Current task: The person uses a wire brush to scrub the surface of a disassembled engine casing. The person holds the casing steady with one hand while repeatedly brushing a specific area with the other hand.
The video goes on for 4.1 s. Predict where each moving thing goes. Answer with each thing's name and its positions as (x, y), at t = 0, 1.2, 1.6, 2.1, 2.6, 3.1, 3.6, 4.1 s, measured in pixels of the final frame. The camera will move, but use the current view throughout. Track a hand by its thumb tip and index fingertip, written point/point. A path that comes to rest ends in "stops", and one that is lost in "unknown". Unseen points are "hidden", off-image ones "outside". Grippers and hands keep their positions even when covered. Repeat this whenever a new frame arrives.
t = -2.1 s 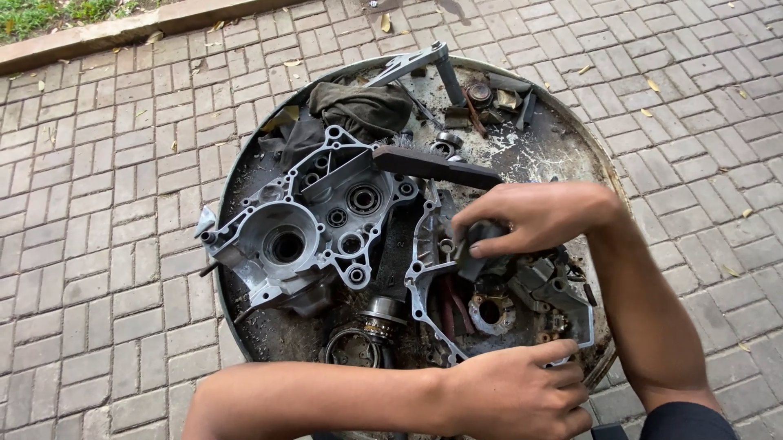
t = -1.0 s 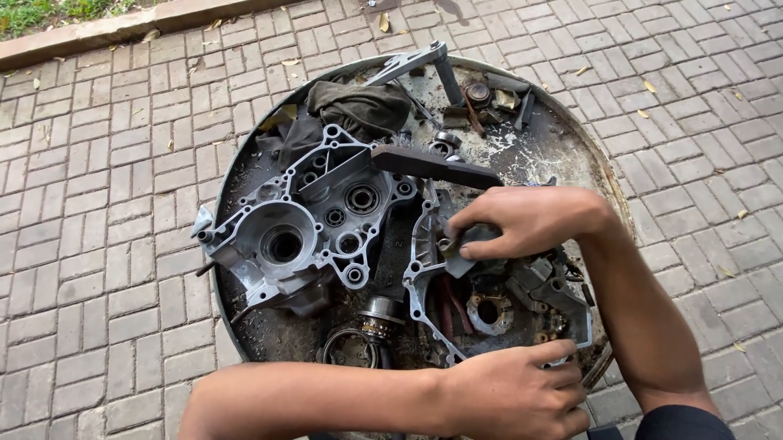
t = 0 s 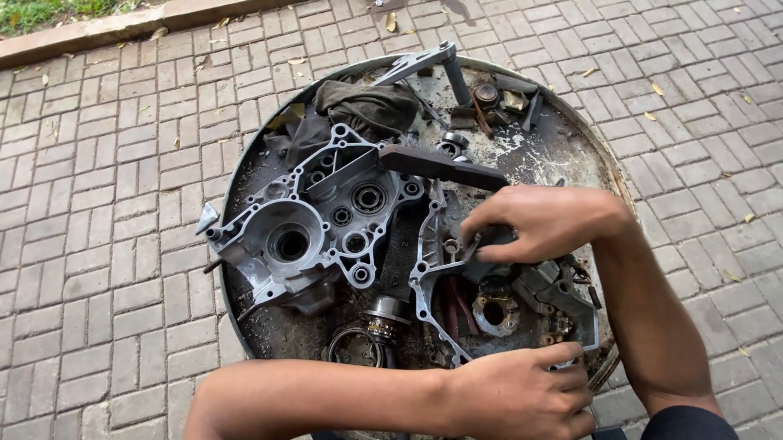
folded dark grey sandpaper: (489, 243) (471, 244) (471, 242) (457, 249) (473, 245) (495, 210) (479, 229) (480, 234)
right hand: (478, 262)/(458, 252) (466, 264)/(448, 239) (466, 266)/(453, 246) (449, 272)/(434, 247) (465, 266)/(456, 260) (490, 231)/(477, 225) (473, 247)/(453, 241) (469, 265)/(453, 242)

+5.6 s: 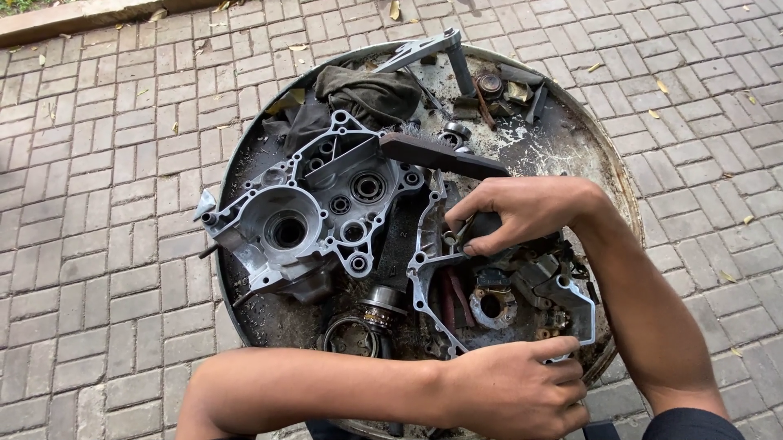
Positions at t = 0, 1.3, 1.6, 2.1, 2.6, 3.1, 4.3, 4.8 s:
folded dark grey sandpaper: (478, 229) (481, 226) (480, 227) (472, 235) (474, 226) (490, 192) (470, 234) (491, 229)
right hand: (469, 255)/(439, 229) (467, 254)/(450, 240) (466, 257)/(458, 244) (466, 263)/(458, 243) (465, 254)/(457, 238) (479, 209)/(477, 213) (462, 255)/(450, 250) (483, 249)/(459, 235)

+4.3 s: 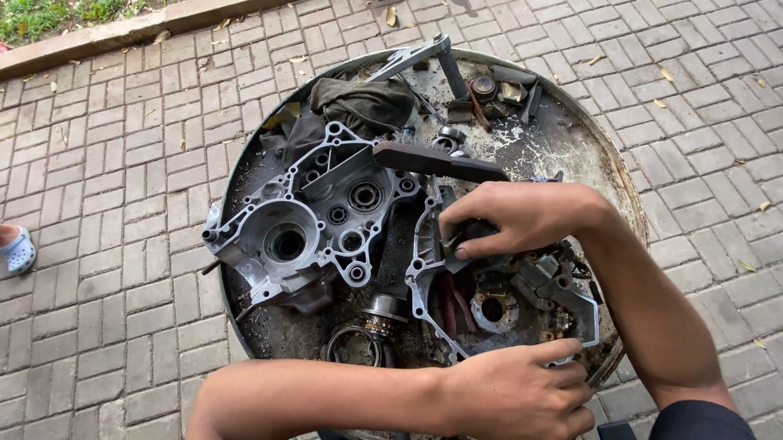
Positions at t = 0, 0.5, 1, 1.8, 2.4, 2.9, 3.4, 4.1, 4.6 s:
folded dark grey sandpaper: (465, 240) (487, 234) (472, 240) (457, 247) (477, 238) (487, 233) (483, 235) (485, 217) (487, 235)
right hand: (458, 261)/(446, 256) (479, 254)/(455, 241) (465, 260)/(449, 252) (451, 266)/(432, 259) (473, 258)/(453, 250) (477, 255)/(457, 250) (478, 256)/(458, 247) (479, 233)/(470, 230) (481, 255)/(460, 243)

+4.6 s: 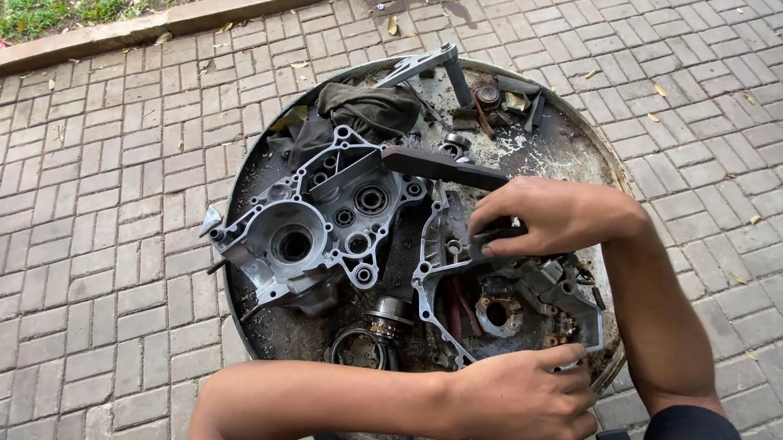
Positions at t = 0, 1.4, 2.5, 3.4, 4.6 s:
right hand: (486, 259)/(466, 248) (477, 265)/(458, 251) (471, 263)/(447, 248) (483, 258)/(461, 253) (483, 258)/(457, 244)

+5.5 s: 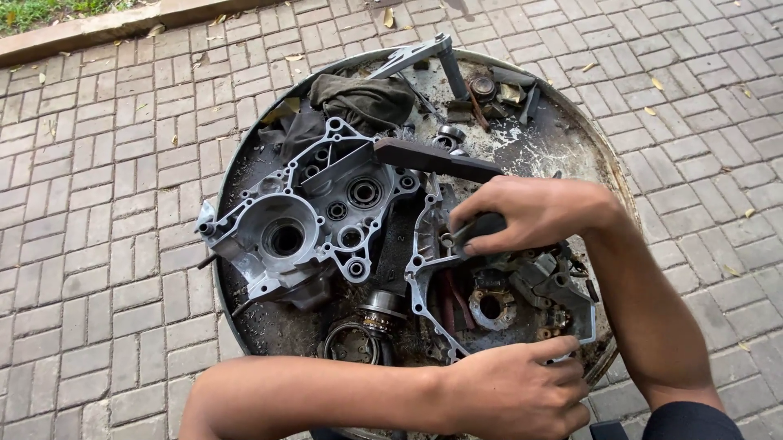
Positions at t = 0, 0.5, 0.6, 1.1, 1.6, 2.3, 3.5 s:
folded dark grey sandpaper: (478, 230) (459, 239) (455, 242) (477, 231) (480, 225) (494, 243) (488, 260)
right hand: (467, 257)/(455, 250) (450, 265)/(440, 259) (445, 264)/(425, 234) (467, 257)/(443, 228) (474, 249)/(453, 240) (471, 252)/(451, 242) (466, 254)/(453, 238)

